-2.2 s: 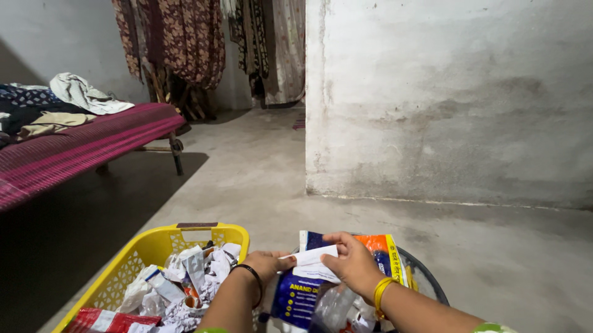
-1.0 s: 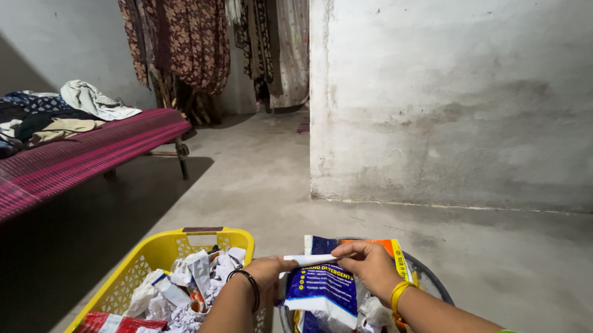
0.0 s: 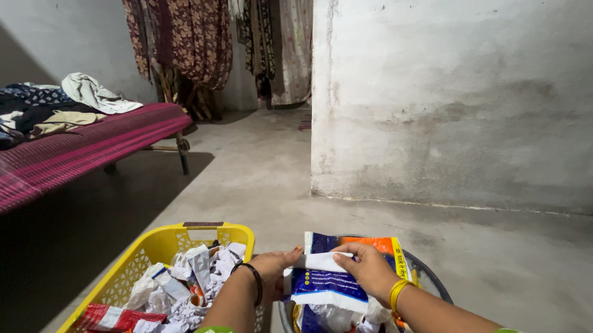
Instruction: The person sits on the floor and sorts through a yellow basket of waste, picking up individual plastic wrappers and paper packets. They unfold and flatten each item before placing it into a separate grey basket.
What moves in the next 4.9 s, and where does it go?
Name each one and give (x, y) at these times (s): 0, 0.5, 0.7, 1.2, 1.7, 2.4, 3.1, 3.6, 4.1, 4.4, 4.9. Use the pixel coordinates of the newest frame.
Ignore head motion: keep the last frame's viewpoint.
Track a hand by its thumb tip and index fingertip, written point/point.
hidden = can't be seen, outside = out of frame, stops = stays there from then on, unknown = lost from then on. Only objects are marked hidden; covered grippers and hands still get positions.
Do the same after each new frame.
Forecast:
blue and white detergent packet: (324, 279) (319, 269) (318, 270) (319, 272) (317, 290) (325, 290) (316, 262) (299, 253) (310, 264) stops
left hand: (299, 251)/(303, 261) (301, 260)/(304, 254) (300, 258)/(302, 267) (302, 266)/(302, 265) (311, 298)/(302, 307) (315, 304)/(307, 292) (299, 267)/(266, 267) (304, 255)/(305, 256) (317, 286)/(321, 283) (313, 260)/(324, 276) (309, 262)/(316, 268)
right hand: (335, 259)/(329, 257) (331, 269)/(325, 262) (331, 269)/(322, 263) (330, 274)/(328, 265) (332, 290)/(332, 281) (333, 304)/(334, 291) (329, 270)/(329, 267) (329, 281)/(312, 272) (317, 278)/(327, 272) (319, 262)/(321, 260) (319, 275)/(311, 261)

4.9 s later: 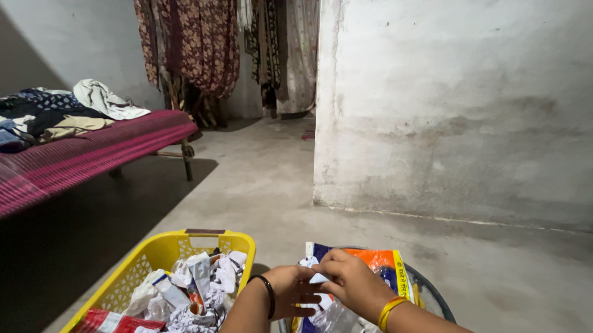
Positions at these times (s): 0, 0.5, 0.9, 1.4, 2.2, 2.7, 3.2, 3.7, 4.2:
blue and white detergent packet: (317, 275) (315, 274) (319, 269) (321, 266) (316, 276) (336, 309) hidden hidden hidden
left hand: (311, 274)/(319, 280) (309, 273)/(316, 265) (306, 267)/(318, 274) (315, 254)/(315, 268) (313, 258)/(315, 278) (312, 286)/(305, 301) (290, 298)/(278, 300) (274, 305)/(267, 305) (218, 291)/(201, 281)
right hand: (322, 287)/(315, 273) (320, 282)/(312, 271) (324, 273)/(325, 260) (323, 266)/(320, 260) (314, 272)/(322, 277) (341, 312)/(337, 297) (396, 320)/(375, 303) (394, 324)/(386, 316) (312, 322)/(293, 300)

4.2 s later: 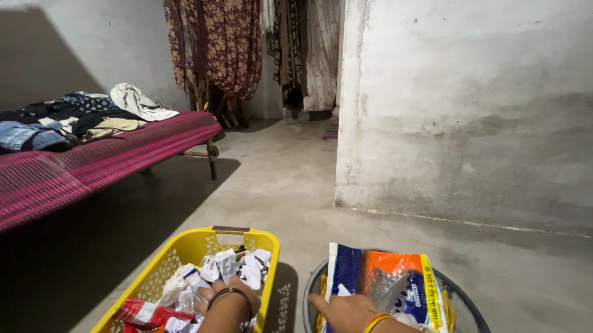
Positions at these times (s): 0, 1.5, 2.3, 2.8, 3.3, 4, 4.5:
crumpled white paper: hidden hidden (240, 305) (332, 287) (356, 275) (343, 289) (341, 274)
left hand: (246, 287)/(229, 276) (230, 331)/(241, 312) (244, 312)/(236, 320) (328, 264)/(320, 269) (343, 257)/(344, 266) (334, 274)/(334, 272) (334, 281)/(334, 262)
right hand: (338, 323)/(319, 299) outside outside (329, 322)/(325, 300) (355, 292)/(352, 256) (336, 305)/(347, 298) (340, 287)/(337, 287)

